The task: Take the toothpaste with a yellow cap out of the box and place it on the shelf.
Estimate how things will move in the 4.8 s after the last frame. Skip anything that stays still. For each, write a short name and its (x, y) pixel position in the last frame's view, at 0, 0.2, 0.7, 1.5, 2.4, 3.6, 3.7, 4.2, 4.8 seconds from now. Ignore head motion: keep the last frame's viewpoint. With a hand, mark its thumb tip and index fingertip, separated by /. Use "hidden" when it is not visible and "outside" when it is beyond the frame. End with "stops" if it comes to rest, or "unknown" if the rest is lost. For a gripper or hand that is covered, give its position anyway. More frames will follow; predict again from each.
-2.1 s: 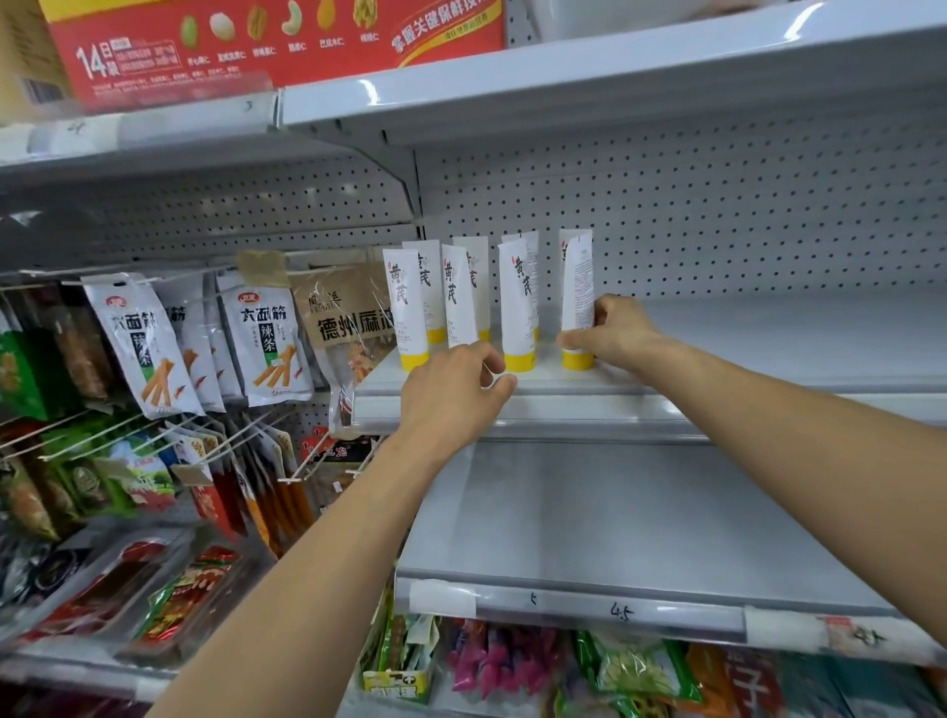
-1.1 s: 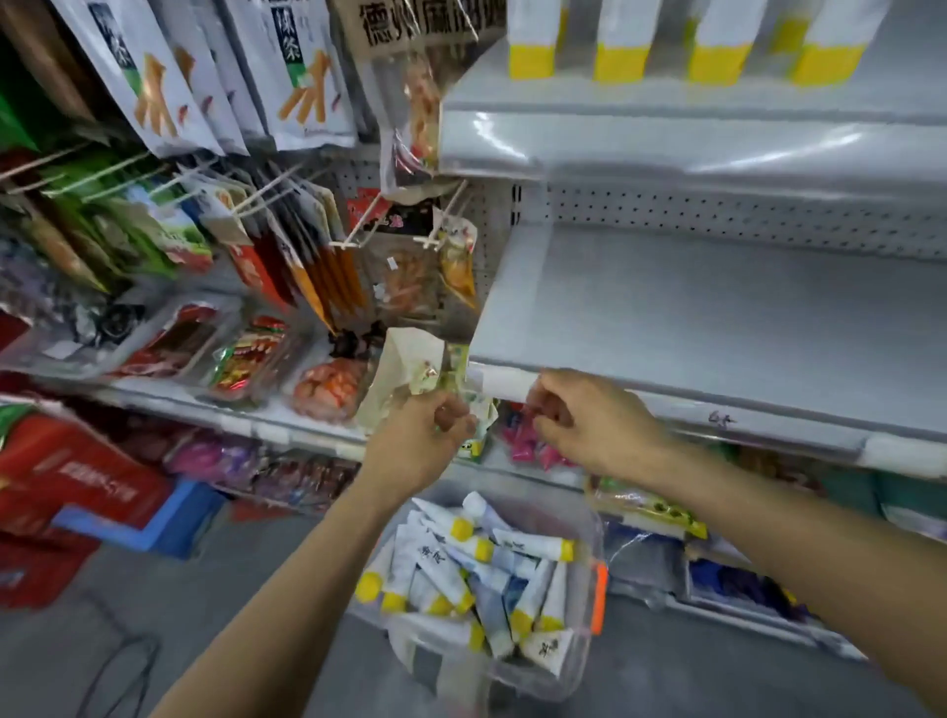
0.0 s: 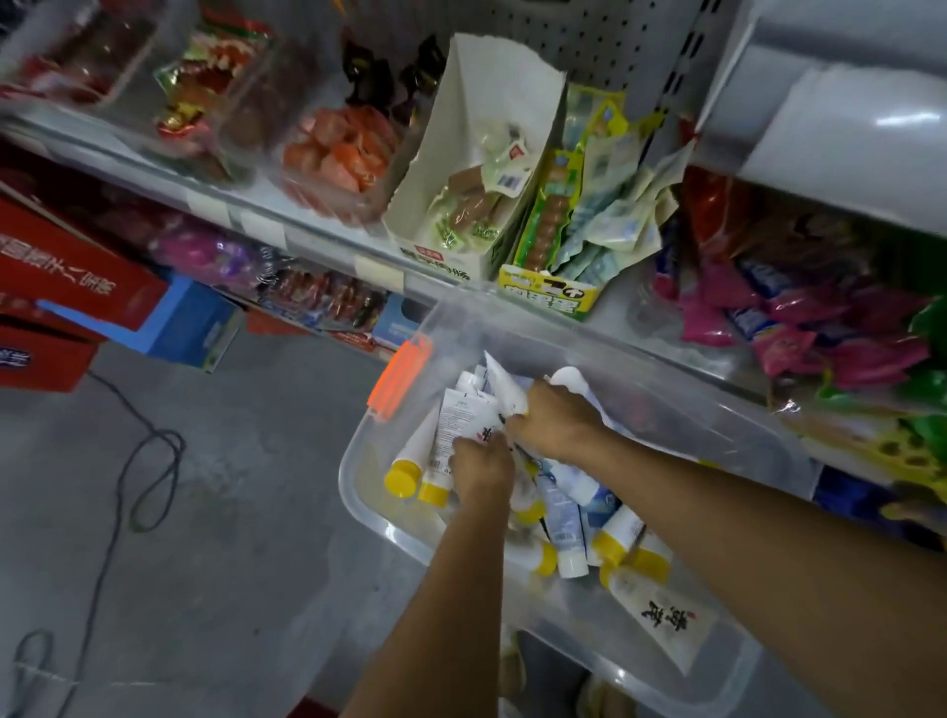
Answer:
white tube with yellow cap: (506, 391) (521, 405) (777, 428) hidden hidden hidden hidden hidden hidden
white tube with yellow cap: (500, 459) (491, 459) (585, 458) hidden hidden hidden hidden hidden hidden
left hand: (498, 434)/(484, 448) (474, 418)/(475, 424) (622, 345)/(602, 351) unknown
right hand: (513, 415)/(530, 401) (542, 409)/(547, 425) (784, 581)/(696, 435) unknown

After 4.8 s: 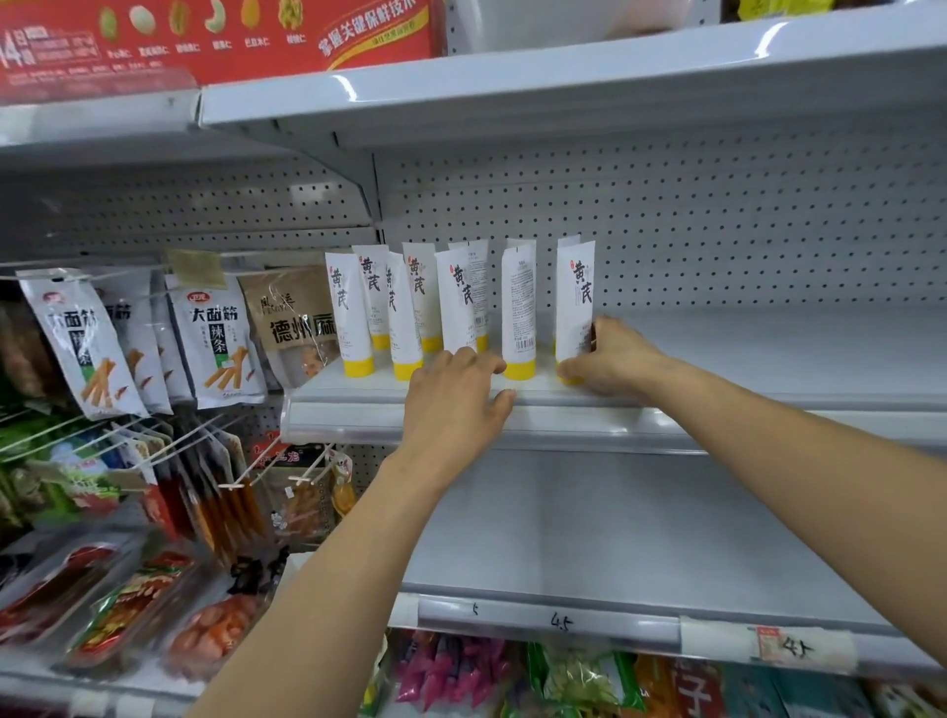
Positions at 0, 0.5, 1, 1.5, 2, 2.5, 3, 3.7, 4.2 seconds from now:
white tube with yellow cap: outside outside outside outside outside outside (423, 555) (660, 297) (631, 298)
white tube with yellow cap: hidden outside outside outside outside outside (367, 554) (511, 359) (538, 336)
left hand: (509, 383)/(501, 358) (451, 497)/(446, 460) outside outside outside outside (397, 602)/(393, 547) (552, 398)/(527, 362) (580, 371)/(547, 336)
right hand: (560, 372)/(570, 347) (501, 473)/(500, 449) outside outside outside outside (431, 621)/(427, 572) (618, 346)/(637, 309) (613, 339)/(625, 306)

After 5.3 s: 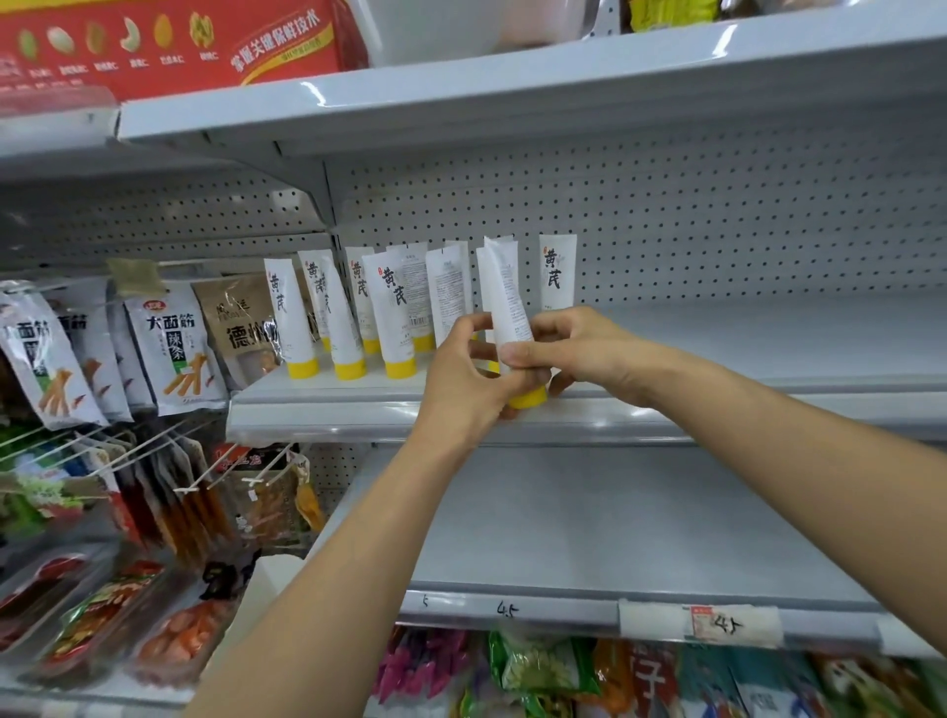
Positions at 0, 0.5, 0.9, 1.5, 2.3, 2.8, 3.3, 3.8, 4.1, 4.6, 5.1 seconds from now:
white tube with yellow cap: (512, 321) (559, 305) (559, 306) (569, 304) stops
white tube with yellow cap: hidden hidden hidden hidden outside outside outside outside outside outside (605, 577)
white tube with yellow cap: hidden hidden hidden hidden outside outside outside outside outside outside (558, 626)
left hand: (550, 367)/(507, 317) (517, 378)/(498, 351) (513, 385)/(495, 363) (521, 405)/(503, 384) outside outside outside outside outside outside (540, 589)/(530, 559)
right hand: (498, 352)/(502, 352) (541, 336)/(550, 316) (543, 337)/(551, 318) (586, 364)/(590, 338) outside outside outside outside outside outside/(414, 707) (589, 601)/(580, 570)

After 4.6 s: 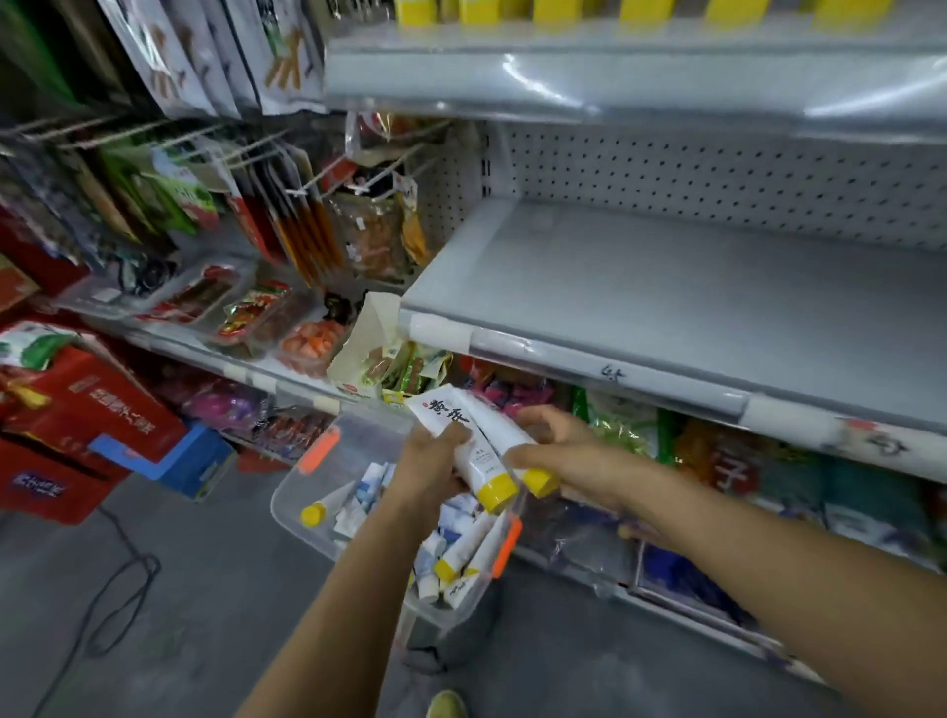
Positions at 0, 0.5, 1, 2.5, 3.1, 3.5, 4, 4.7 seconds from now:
white tube with yellow cap: (506, 440) (829, 309) outside outside stops
white tube with yellow cap: (465, 449) (724, 351) (924, 24) outside outside outside outside outside
left hand: (464, 436)/(466, 427) (714, 321)/(708, 284) outside outside outside outside (938, 16)/(900, 10) (460, 389)/(456, 385)
right hand: (503, 461)/(505, 424) (795, 344)/(780, 313) outside outside outside outside outside (511, 398)/(503, 383)

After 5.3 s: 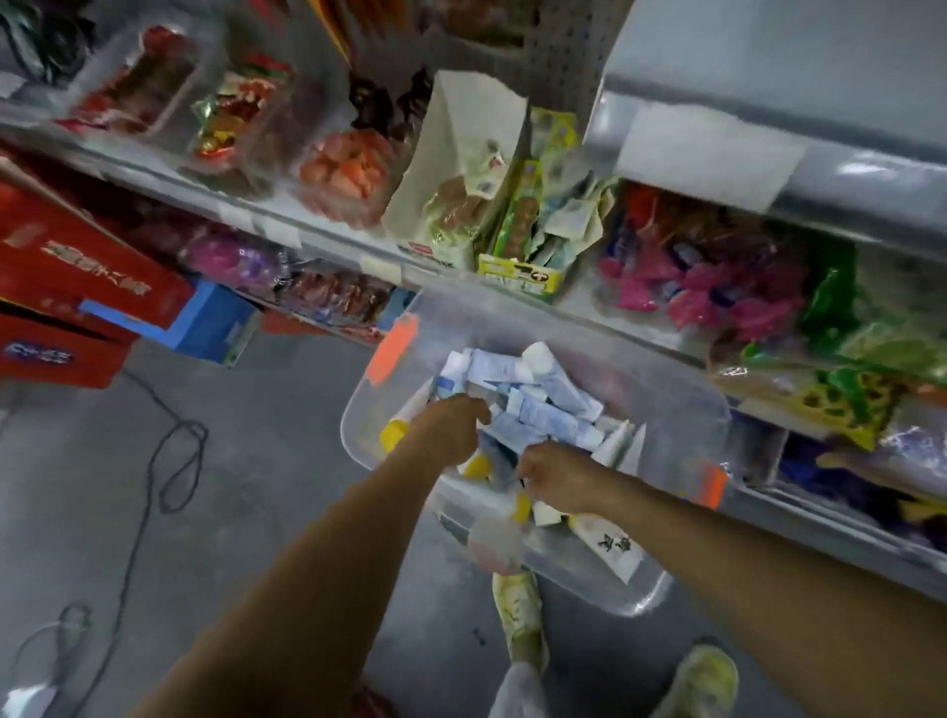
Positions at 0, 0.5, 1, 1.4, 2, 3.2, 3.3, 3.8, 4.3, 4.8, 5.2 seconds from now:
white tube with yellow cap: (485, 497) (481, 496) (591, 484) outside hidden hidden hidden hidden hidden hidden hidden
white tube with yellow cap: (468, 453) (470, 453) (510, 414) (797, 501) hidden hidden hidden hidden hidden hidden hidden
left hand: (472, 430)/(485, 415) (466, 449)/(486, 439) (524, 434)/(517, 395) (740, 478)/(711, 497) unknown
right hand: (538, 483)/(537, 499) (492, 510)/(506, 505) (593, 511)/(619, 469) outside unknown

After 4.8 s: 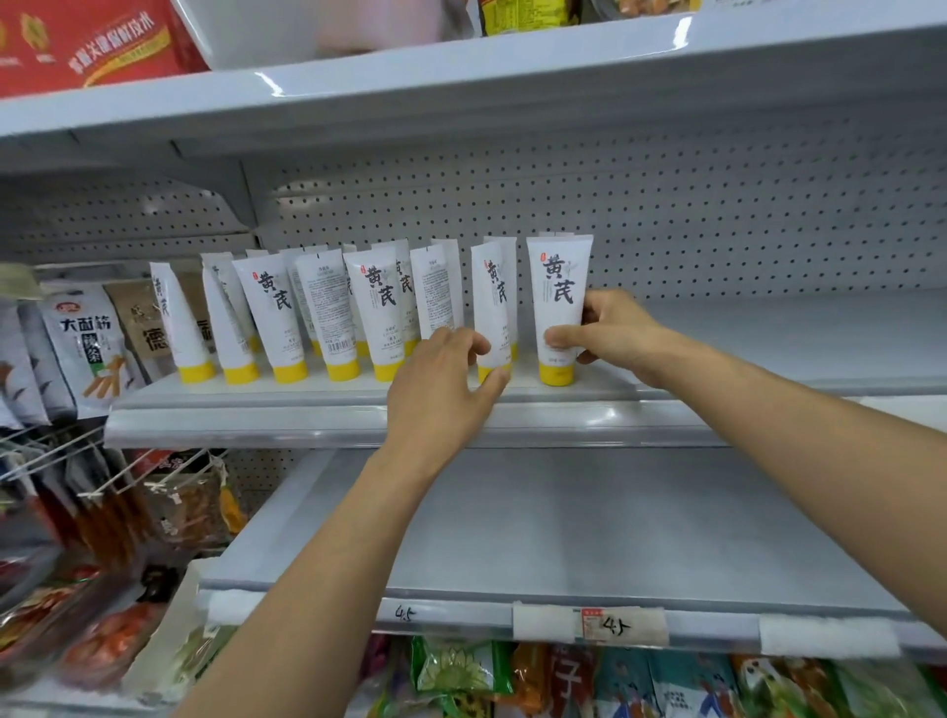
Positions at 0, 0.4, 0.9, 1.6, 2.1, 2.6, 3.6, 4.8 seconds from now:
white tube with yellow cap: outside outside outside outside outside outside outside (356, 647)
white tube with yellow cap: outside outside outside outside outside outside outside (414, 631)
left hand: (503, 364)/(486, 347) (502, 366)/(486, 350) (458, 465)/(446, 446) outside outside outside outside (407, 683)/(401, 639)
right hand: (547, 337)/(544, 322) (546, 340)/(543, 321) (560, 418)/(545, 389) outside outside outside outside (416, 655)/(398, 644)

